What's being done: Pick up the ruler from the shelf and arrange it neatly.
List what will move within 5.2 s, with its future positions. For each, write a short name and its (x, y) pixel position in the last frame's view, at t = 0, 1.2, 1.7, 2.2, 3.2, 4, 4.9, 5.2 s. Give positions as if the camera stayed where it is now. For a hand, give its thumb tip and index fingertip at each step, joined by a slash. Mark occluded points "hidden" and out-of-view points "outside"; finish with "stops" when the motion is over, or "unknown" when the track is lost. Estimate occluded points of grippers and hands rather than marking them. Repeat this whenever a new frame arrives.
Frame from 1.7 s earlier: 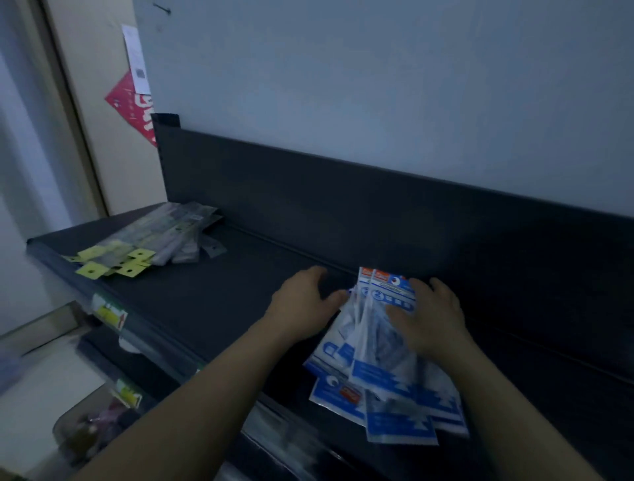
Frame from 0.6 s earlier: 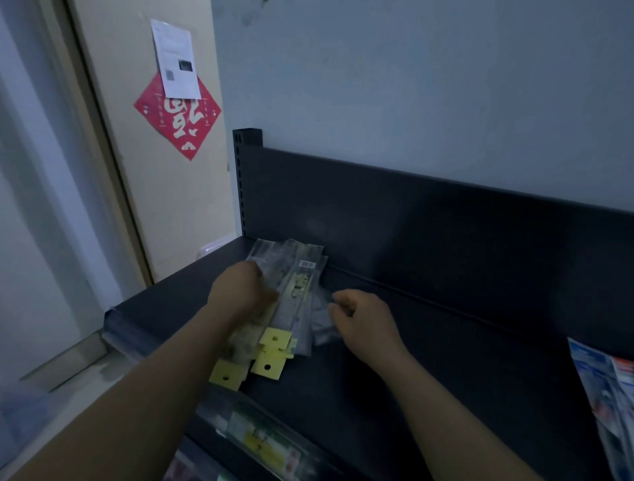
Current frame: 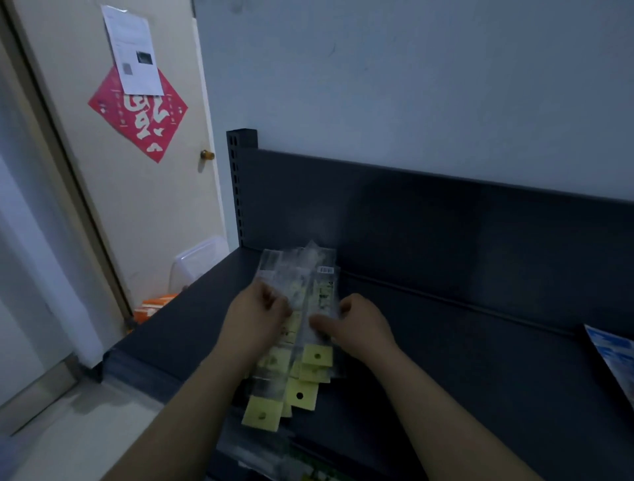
bunch of clear plastic rulers: (289, 278) (244, 264) (287, 311) (294, 286) (241, 319) (243, 315) (243, 307) (240, 317)
pile of yellow-tagged rulers: (295, 327) (271, 325) stops
left hand: (286, 295)/(280, 304) (238, 287)/(245, 288) (275, 314)/(291, 300) (216, 246)/(259, 260) (244, 293)/(252, 294) (247, 292)/(251, 292) (256, 287)/(261, 288) (253, 299)/(258, 287)
right hand: (307, 318)/(335, 313) (303, 326)/(332, 345) (351, 277)/(342, 296) (362, 290)/(351, 306) (288, 318)/(320, 330) (330, 312)/(341, 328) (302, 322)/(327, 334) (332, 306)/(340, 324)

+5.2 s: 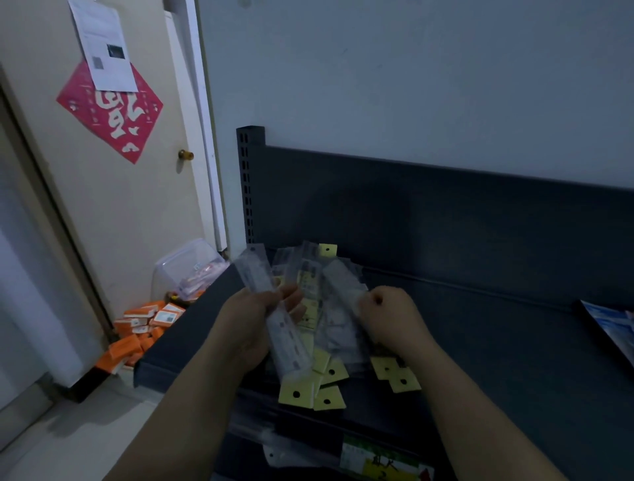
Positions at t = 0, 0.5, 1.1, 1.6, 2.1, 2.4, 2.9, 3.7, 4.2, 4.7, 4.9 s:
bunch of clear plastic rulers: (274, 315) (315, 293) (257, 314) (275, 312) (294, 307) (307, 332) (274, 307) (293, 325) (300, 334) (285, 334) (284, 332)
left hand: (287, 296)/(289, 284) (321, 281)/(336, 276) (272, 284)/(279, 284) (285, 280)/(300, 286) (322, 258)/(334, 286) (349, 279)/(370, 317) (289, 295)/(306, 290) (314, 266)/(337, 299) (325, 311)/(349, 314) (310, 303)/(322, 308) (308, 300)/(321, 305)
right hand: (362, 298)/(373, 315) (344, 300)/(339, 304) (335, 308)/(352, 318) (406, 280)/(402, 283) (424, 320)/(414, 306) (414, 301)/(410, 283) (347, 314)/(367, 322) (408, 314)/(401, 291) (357, 289)/(368, 266) (349, 333)/(356, 338) (372, 306)/(370, 313)

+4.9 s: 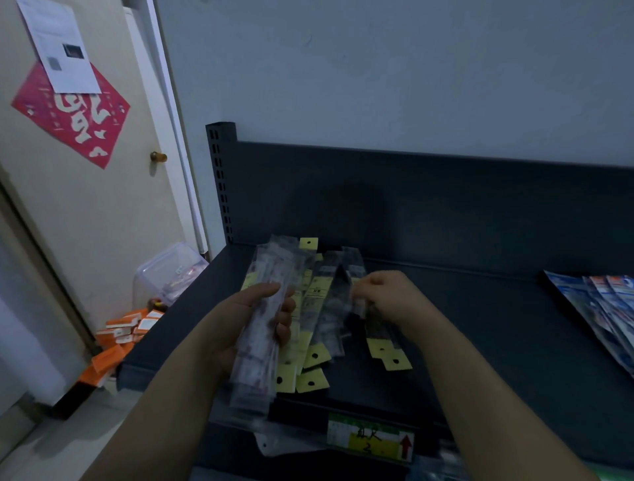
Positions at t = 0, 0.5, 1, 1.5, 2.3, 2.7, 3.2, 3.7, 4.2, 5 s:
bunch of clear plastic rulers: (266, 322) (268, 317) (274, 316) (346, 328) (293, 295) (289, 299) (317, 300) (305, 313) (264, 317) (299, 311)
left hand: (287, 289)/(301, 293) (291, 289)/(303, 292) (294, 284)/(306, 291) (369, 287)/(386, 308) (305, 286)/(331, 280) (302, 287)/(326, 284) (334, 273)/(350, 286) (320, 299)/(344, 293) (280, 308)/(300, 297) (314, 283)/(332, 292)
right hand: (351, 291)/(350, 298) (376, 293)/(376, 282) (402, 278)/(400, 276) (410, 292)/(401, 276) (350, 297)/(363, 281) (354, 273)/(357, 278) (447, 254)/(439, 251) (377, 283)/(371, 277) (334, 322)/(339, 325) (453, 251)/(455, 250)

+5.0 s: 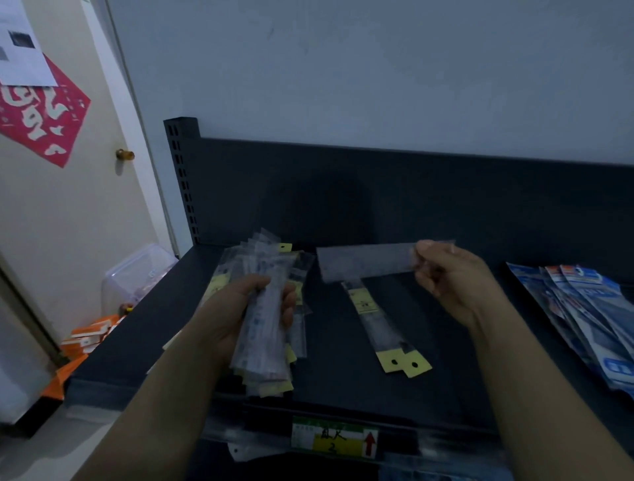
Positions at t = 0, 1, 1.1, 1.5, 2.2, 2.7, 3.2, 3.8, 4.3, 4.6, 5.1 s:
bunch of clear plastic rulers: (263, 312) (245, 300) (231, 303) (226, 314) (222, 311) (338, 248) (431, 282) (380, 279) (380, 283) (366, 286) (404, 286)
pile of yellow-tagged rulers: (287, 317) (287, 317) (287, 317) (287, 317) (287, 317) (287, 317) (287, 307) (248, 304) (217, 304) (212, 306) (234, 307)
left hand: (278, 283)/(297, 292) (266, 288)/(279, 283) (253, 289)/(266, 288) (245, 298)/(257, 297) (241, 292)/(259, 285) (354, 260)/(358, 243) (385, 310)/(365, 281) (316, 302)/(298, 273) (306, 294)/(290, 262) (312, 290)/(295, 248) (371, 283)/(366, 268)
right hand: (416, 246)/(418, 246) (329, 298)/(332, 292) (317, 307)/(322, 301) (290, 323)/(299, 329) (332, 318)/(349, 302) (357, 307)/(349, 301) (466, 308)/(464, 300) (412, 299)/(405, 284) (410, 304)/(399, 292) (405, 309)/(391, 295) (433, 300)/(435, 288)

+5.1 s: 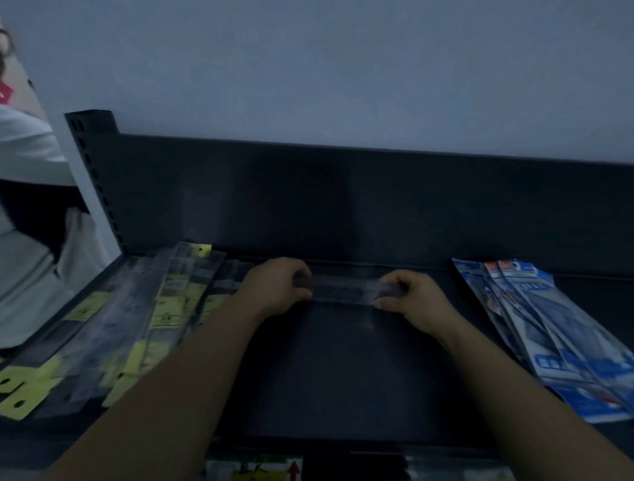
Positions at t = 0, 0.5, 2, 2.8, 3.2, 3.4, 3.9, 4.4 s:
bunch of clear plastic rulers: (345, 291) (355, 284) (339, 285) (337, 299) (339, 302) (339, 300) (308, 299) (308, 299)
yellow-tagged ruler: hidden hidden hidden hidden hidden hidden (166, 322) (181, 334)
left hand: (312, 289)/(309, 273) (324, 289)/(316, 274) (333, 296)/(321, 267) (317, 324)/(293, 283) (319, 331)/(296, 290) (313, 311)/(301, 280) (133, 311)/(123, 289) (123, 327)/(117, 291)
right hand: (375, 303)/(378, 291) (386, 299)/(385, 253) (352, 300)/(362, 268) (361, 333)/(383, 289) (369, 342)/(387, 294) (368, 322)/(383, 280) (231, 302)/(236, 287) (168, 312)/(189, 313)

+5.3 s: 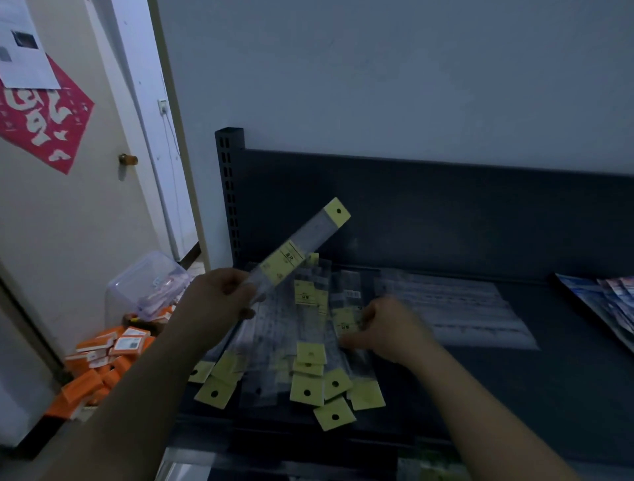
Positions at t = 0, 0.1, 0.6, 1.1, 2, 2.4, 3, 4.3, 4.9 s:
bunch of yellow-tagged rulers: (292, 252) (298, 251) (269, 240) (323, 276) (274, 270) (278, 272) (268, 299) (241, 301) (279, 305)
yellow-tagged ruler: (355, 337) (355, 338) (382, 295) (322, 324) hidden hidden hidden hidden hidden
yellow-tagged ruler: (356, 326) (356, 326) (356, 326) (356, 326) (372, 326) (373, 326) hidden hidden hidden
pair of yellow-tagged rulers: hidden hidden hidden hidden (309, 332) (309, 332) (309, 332) (345, 310) (313, 351)
left hand: (255, 284)/(261, 291) (260, 287)/(263, 293) (261, 285)/(270, 290) (310, 317)/(309, 322) (275, 301)/(288, 302) (263, 284)/(281, 305) (262, 335)/(275, 338) (237, 326)/(252, 332) (252, 294)/(278, 297)
right hand: (338, 339)/(370, 340) (338, 340)/(374, 337) (390, 298)/(388, 306) (364, 300)/(366, 293) (371, 343)/(388, 355) (413, 337)/(412, 339) (325, 289)/(343, 289) (351, 320)/(353, 317) (369, 367)/(362, 361)

